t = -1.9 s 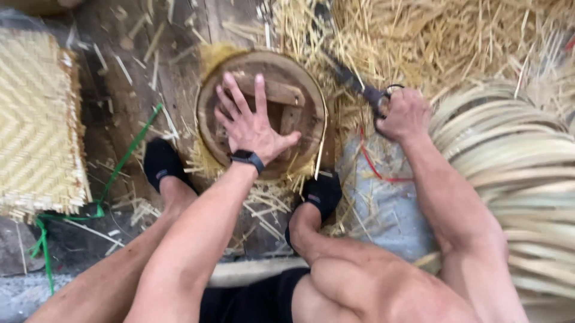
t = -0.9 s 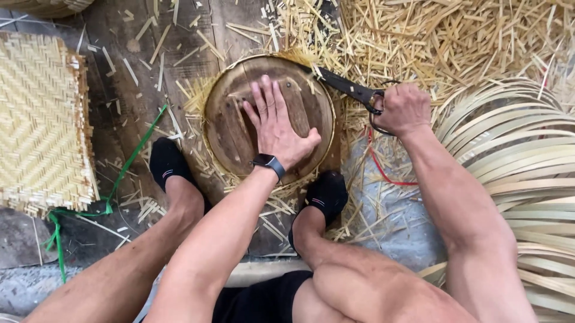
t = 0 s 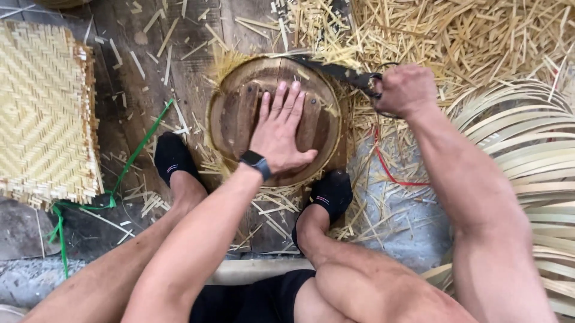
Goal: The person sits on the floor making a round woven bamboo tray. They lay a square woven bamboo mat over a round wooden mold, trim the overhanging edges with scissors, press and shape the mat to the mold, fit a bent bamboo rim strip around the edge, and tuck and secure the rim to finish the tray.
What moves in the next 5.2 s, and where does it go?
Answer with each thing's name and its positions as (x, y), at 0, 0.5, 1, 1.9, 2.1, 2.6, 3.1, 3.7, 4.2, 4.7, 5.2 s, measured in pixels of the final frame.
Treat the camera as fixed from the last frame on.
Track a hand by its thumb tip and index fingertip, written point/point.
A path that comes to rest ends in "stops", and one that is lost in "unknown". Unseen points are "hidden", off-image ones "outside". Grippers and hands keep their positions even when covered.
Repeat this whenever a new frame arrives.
black metal scissors: (355, 78) (338, 73) (330, 70) (372, 74) (332, 67) (337, 63) (340, 75) (336, 70) (417, 55) (407, 56) (407, 56)
round wooden mold: (274, 119) (269, 111) (267, 114) (268, 116) (270, 113) (268, 105) (272, 113) (274, 115) (272, 120) (285, 116) (284, 114)
round woven bamboo tray: (274, 121) (269, 113) (267, 116) (268, 117) (270, 115) (268, 107) (272, 115) (274, 117) (272, 121) (285, 116) (284, 114)
left hand: (312, 148)/(295, 83) (288, 152)/(303, 105) (322, 126)/(273, 98) (295, 167)/(290, 113) (287, 174)/(292, 123) (321, 125)/(269, 85) (310, 147)/(289, 93) (297, 165)/(303, 108) (247, 85)/(246, 78) (268, 43)/(263, 59) (243, 54)/(238, 68)
right hand: (382, 80)/(398, 90) (363, 95)/(380, 81) (363, 88)/(378, 77) (385, 88)/(408, 90) (365, 86)/(380, 80) (357, 92)/(376, 78) (364, 90)/(381, 85) (365, 88)/(383, 76) (408, 88)/(437, 77) (339, 94)/(344, 88) (346, 109)/(351, 106)

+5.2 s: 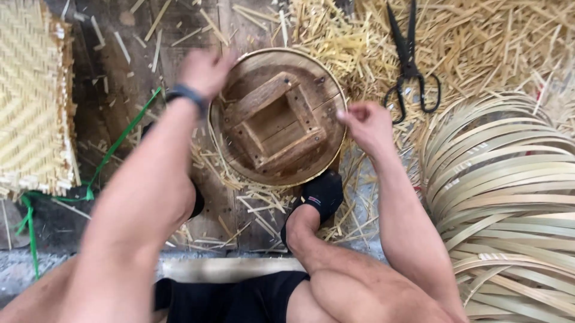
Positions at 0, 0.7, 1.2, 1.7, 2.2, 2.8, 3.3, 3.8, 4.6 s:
round wooden mold: (277, 118) (278, 100) (266, 116) (246, 130) (387, 120) (256, 88) (253, 81) stops
round woven bamboo tray: (277, 118) (277, 101) (270, 113) (264, 130) hidden hidden hidden hidden hidden
yellow square woven mat: (32, 99) (32, 99) (32, 99) (32, 99) (32, 99) (32, 99) outside (11, 91) hidden
left hand: (236, 53)/(230, 67) (236, 149)/(231, 147) (229, 147)/(228, 151) (204, 142)/(224, 144) (248, 56)/(258, 60) (185, 86)/(166, 77) (22, 96)/(29, 93) (112, 120)/(76, 106) unknown
right hand: (339, 114)/(344, 112) (337, 134)/(339, 135) (286, 155)/(295, 127) (265, 182)/(276, 139) (399, 186)/(390, 151) (309, 121)/(307, 113) (329, 113)/(323, 114) (327, 115)/(320, 116) (328, 105)/(318, 74)

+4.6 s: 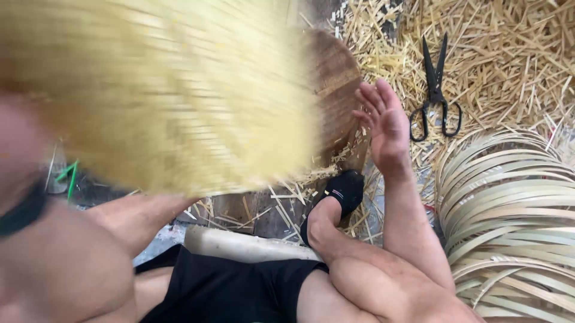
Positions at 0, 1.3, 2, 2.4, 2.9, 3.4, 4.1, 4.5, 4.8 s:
yellow square woven mat: hidden (339, 106) (297, 81) (296, 82) (295, 79) (288, 85) stops
bunch of bamboo hoops: (517, 260) (517, 260) (517, 260) (517, 260) outside outside outside outside outside
right hand: (389, 100)/(377, 79) (296, 135)/(307, 106) (491, 180)/(523, 163) outside outside outside outside outside unknown

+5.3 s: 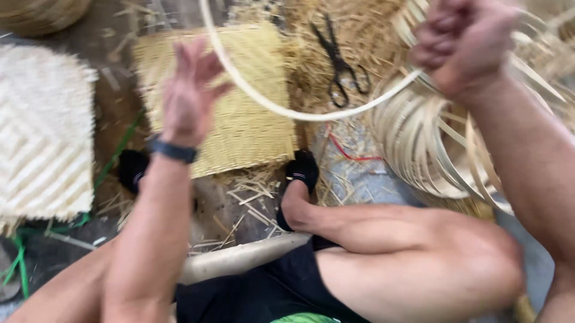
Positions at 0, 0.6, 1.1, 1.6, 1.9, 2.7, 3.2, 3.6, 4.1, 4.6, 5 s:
single bamboo rim hoop: (314, 36) (232, 76) (208, 91) (215, 101) (215, 100) (203, 80) (210, 84) (196, 85) (217, 101) (222, 105) (222, 111)
left hand: (173, 39)/(208, 34) (120, 73)/(132, 93) (139, 102)/(133, 93) (152, 113)/(143, 100) (149, 113)/(144, 107) (83, 94)/(111, 119) (102, 83)/(121, 100) (93, 95)/(113, 104) (155, 120)/(149, 116) (163, 122)/(159, 123) (163, 129)/(160, 129)
right hand: outside/(467, 25) (324, 21)/(335, 54) (277, 82)/(276, 71) (275, 89)/(274, 81) (277, 86)/(277, 82) (299, 40)/(285, 64) (298, 38)/(277, 53) (275, 71)/(273, 63) (277, 84)/(275, 72) (279, 87)/(280, 81) (280, 95)/(280, 92)

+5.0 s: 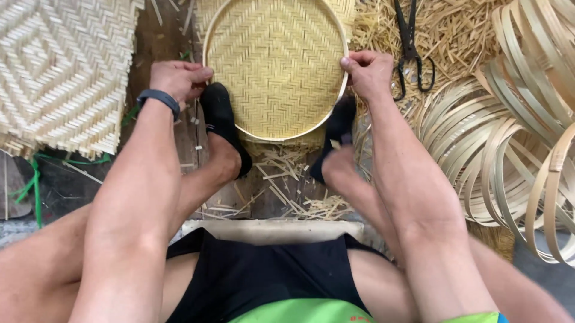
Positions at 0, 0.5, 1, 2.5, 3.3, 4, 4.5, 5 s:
round wooden mold: hidden hidden hidden (275, 113) (288, 70) (285, 77) (290, 83) (292, 88)
yellow square woven mat: (274, 65) (290, 36) (303, 37) (288, 41) (290, 64) (284, 69) (291, 75) (301, 75)
single bamboo rim hoop: (275, 65) (285, 50) (289, 59) (280, 54) hidden hidden (289, 86) (291, 85)
left hand: (208, 71)/(204, 69) outside outside outside/(197, 14) (239, 60)/(236, 54) (238, 60)/(234, 54) (239, 71)/(225, 66) (318, 36)/(306, 12)
right hand: (343, 61)/(345, 57) (251, 132)/(254, 90) (346, 7)/(354, 18) (378, 9)/(365, 26) (340, 55)/(343, 63) (252, 111)/(274, 105) (265, 106)/(279, 94) (336, 66)/(345, 74)

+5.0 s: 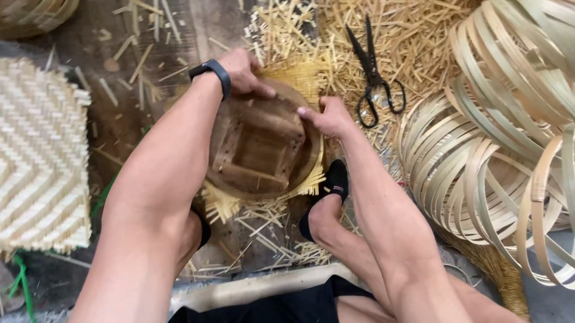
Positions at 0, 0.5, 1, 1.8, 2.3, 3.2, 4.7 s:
black metal scissors: (373, 77) (373, 77) (373, 77) (370, 90) (370, 93) (335, 101) (334, 100)
round wooden mold: (261, 139) (260, 137) (260, 134) (247, 137) (249, 121) (249, 129) (247, 130)
yellow square woven mat: (261, 141) (258, 138) (258, 136) (249, 138) (251, 122) (250, 131) (246, 131)
single bamboo rim hoop: (259, 137) (260, 137) (260, 134) (248, 139) (250, 122) (249, 130) (247, 130)
left hand: (275, 87)/(260, 63) (276, 88)/(263, 67) (252, 142)/(224, 125) (223, 92)/(205, 74) (225, 80)/(202, 74) (283, 153)/(277, 105) (279, 161)/(264, 120)
right hand: (301, 109)/(314, 112) (299, 107)/(305, 104) (261, 127)/(278, 109) (369, 129)/(386, 114) (366, 120)/(371, 116) (357, 107)/(366, 116) (357, 105)/(363, 112)

